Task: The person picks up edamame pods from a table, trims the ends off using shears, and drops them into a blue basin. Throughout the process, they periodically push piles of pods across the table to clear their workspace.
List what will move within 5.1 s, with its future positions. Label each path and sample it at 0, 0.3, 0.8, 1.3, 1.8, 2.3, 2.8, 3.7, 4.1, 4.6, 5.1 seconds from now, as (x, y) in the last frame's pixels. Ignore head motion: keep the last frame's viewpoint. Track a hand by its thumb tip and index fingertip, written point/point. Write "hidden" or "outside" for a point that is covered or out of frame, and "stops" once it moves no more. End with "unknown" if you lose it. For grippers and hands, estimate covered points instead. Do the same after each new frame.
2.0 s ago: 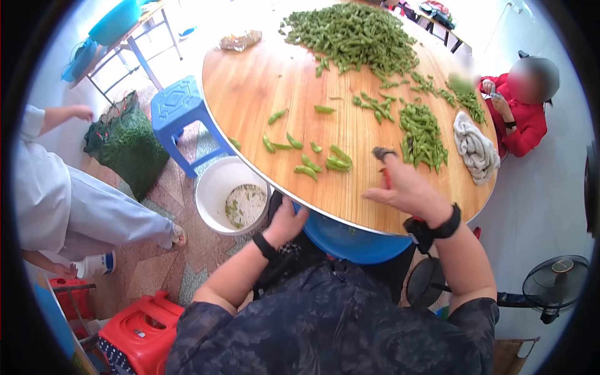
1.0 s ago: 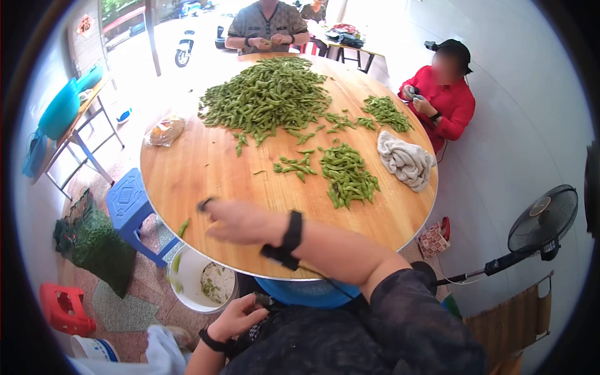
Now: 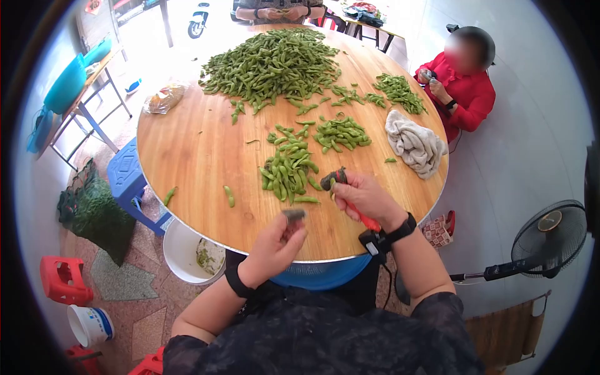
red-handled shears: (354, 208) (333, 225) (344, 235) (341, 242) (349, 255) (342, 241) (336, 227) (317, 237) (334, 217) (352, 195) (346, 224)
edamame pod: (333, 187) (313, 210) (321, 230) (322, 237) (327, 248) (321, 239) (316, 230) (290, 242) (229, 193) (224, 209) (224, 209)
short edamame pod: (390, 160) (390, 160) (390, 160) (390, 160) (390, 160) (390, 160) (390, 160) (390, 160) (392, 160) (337, 202) (322, 237)
left hand: (307, 233)/(310, 227) (315, 218)/(323, 221) (320, 243)/(312, 251) (320, 251)/(310, 251) (323, 259)/(323, 268) (323, 236)/(318, 247) (316, 229)/(322, 244) (301, 246)/(302, 244) (226, 198)/(236, 202) (299, 222)/(305, 221) (319, 244)/(321, 251)
right hand: (335, 185)/(328, 188) (318, 213)/(311, 212) (339, 235)/(337, 237) (340, 247)/(338, 247) (339, 251)/(333, 253) (325, 238)/(328, 231) (327, 230)/(334, 223) (308, 241)/(314, 234) (401, 169)/(404, 166) (349, 203)/(349, 195) (335, 229)/(337, 223)

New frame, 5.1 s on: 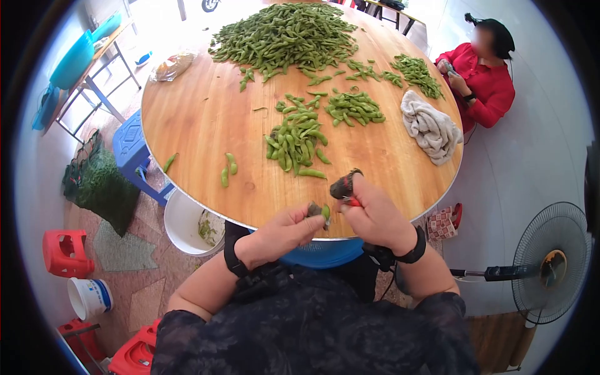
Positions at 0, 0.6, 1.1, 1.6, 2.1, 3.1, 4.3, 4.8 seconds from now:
red-handled shears: (352, 202) (340, 217) (337, 215) (325, 206) (312, 196) (339, 207) (342, 223) (332, 210)
short edamame pod: (325, 213) (324, 212) (326, 217) (311, 209) (297, 202) (227, 172) stops
edamame pod: (312, 173) (312, 173) (312, 173) (312, 173) (312, 173) (317, 186) (322, 218) (317, 215)
left hand: (322, 220)/(323, 228) (320, 221)/(311, 226) (321, 222)/(316, 229) (322, 209)/(319, 222) (299, 209)/(302, 214) (319, 207)/(314, 211) (319, 236)/(305, 237) (321, 225)/(311, 226)
right hand: (341, 205)/(343, 199) (340, 223)/(340, 218) (336, 220)/(325, 213) (323, 210)/(325, 205) (305, 202)/(312, 199) (320, 192)/(317, 186) (332, 219)/(321, 219) (329, 213)/(331, 209)

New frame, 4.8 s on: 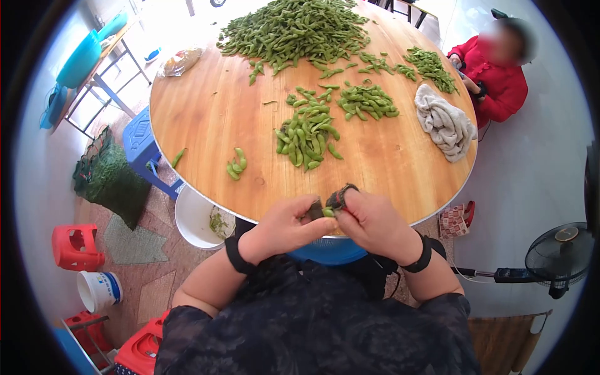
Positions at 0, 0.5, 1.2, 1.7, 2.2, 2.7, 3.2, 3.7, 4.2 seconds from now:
red-handled shears: (343, 208) (359, 206) (347, 200) (344, 199) (296, 172) (314, 179) (330, 185) (349, 202) (348, 209)
edamame pod: (328, 212) (336, 212) (331, 204) (331, 196) (279, 178) (262, 198) (300, 210) hidden hidden
edamame pod: hidden hidden hidden hidden hidden (306, 164) (303, 174) (307, 183) (331, 203)
left hand: (331, 223)/(321, 223) (330, 201)/(334, 213) (324, 203)/(332, 197) (329, 202)/(331, 208) (272, 184)/(281, 195) (252, 171)/(262, 173) (300, 184)/(312, 196) (306, 185)/(316, 189) (328, 213)/(319, 222)
right hand: (340, 211)/(342, 206) (344, 208)/(337, 203) (337, 204)/(342, 191) (337, 202)/(339, 188) (281, 176)/(278, 161) (314, 167)/(318, 156) (313, 182)/(313, 168) (339, 203)/(342, 194) (348, 212)/(340, 208)

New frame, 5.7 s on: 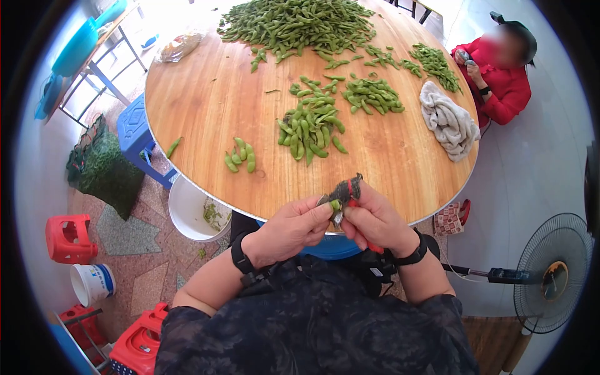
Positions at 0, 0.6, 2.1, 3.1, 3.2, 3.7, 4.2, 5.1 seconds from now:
red-handled shears: (356, 214) (338, 198) (355, 207) (362, 225) (370, 216) (362, 204) (362, 192) (334, 158)
edamame pod: (335, 205) (322, 199) hidden hidden hidden hidden hidden hidden
edamame pod: (338, 144) (338, 144) (328, 194) (343, 206) (349, 203) (342, 209) (336, 187) hidden
left hand: (327, 207)/(327, 223) (319, 202)/(322, 213) (326, 202)/(326, 218) (334, 212)/(334, 232) (330, 210)/(329, 229) (340, 202)/(341, 220) (327, 192)/(332, 205) (297, 226)/(297, 236)
right hand: (348, 209)/(336, 204) (327, 203)/(337, 198) (348, 203)/(335, 197) (351, 212)/(337, 210) (359, 206)/(348, 205) (346, 204)/(350, 204) (345, 185)/(344, 186) (325, 160)/(335, 157)

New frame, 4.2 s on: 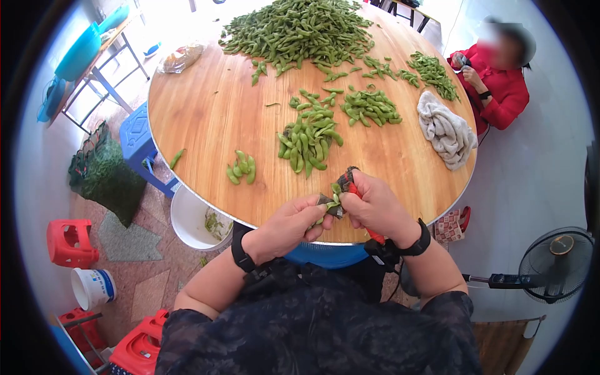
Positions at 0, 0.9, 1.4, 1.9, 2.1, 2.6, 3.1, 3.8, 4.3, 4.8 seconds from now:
red-handled shears: (359, 203) (331, 171) (361, 160) (359, 178) (358, 185) (368, 211) (365, 233) (364, 248) (360, 232) (356, 219)
edamame pod: hidden hidden hidden (322, 165) (336, 190) (337, 208) (338, 210) (341, 236) (336, 220) (331, 207)
left hand: (325, 204)/(330, 216) (296, 236)/(296, 246) (327, 244)/(330, 233) (297, 251)/(298, 245) (309, 275)/(310, 269) (325, 199)/(330, 211) (333, 220)/(328, 230) (331, 234)/(338, 249) (338, 227)/(324, 233) (325, 213)/(324, 226)
right hand: (343, 198)/(341, 198) (323, 174)/(332, 170) (355, 160)/(362, 157) (330, 167)/(334, 159) (345, 184)/(349, 177) (353, 209)/(351, 193) (358, 215)/(346, 209) (352, 234)/(344, 236) (339, 228)/(344, 220) (338, 215)/(342, 215)

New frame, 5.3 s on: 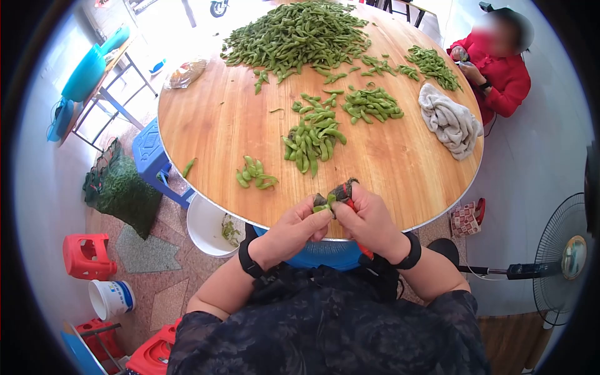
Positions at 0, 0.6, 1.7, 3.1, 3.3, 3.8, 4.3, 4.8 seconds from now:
red-handled shears: (355, 221) (341, 202) (289, 161) (382, 187) (401, 197) (397, 224) (390, 176) (393, 160)
edamame pod: (326, 203) (316, 189) (251, 171) hidden hidden hidden hidden hidden
edamame pod: hidden hidden hidden (319, 190) (330, 200) (338, 209) (375, 229) (375, 235)
left hand: (326, 211)/(330, 214) (321, 208)/(321, 212) (238, 180)/(242, 181) (317, 202)/(314, 212) (327, 211)/(326, 221) (335, 217)/(338, 225) (369, 235)/(378, 244) (372, 244)/(382, 250)
right hand: (338, 202)/(339, 206) (328, 202)/(337, 199) (273, 154)/(282, 151) (375, 187)/(370, 174) (402, 180)/(390, 171) (402, 203)/(387, 192) (412, 143)/(401, 149) (381, 161)/(387, 149)

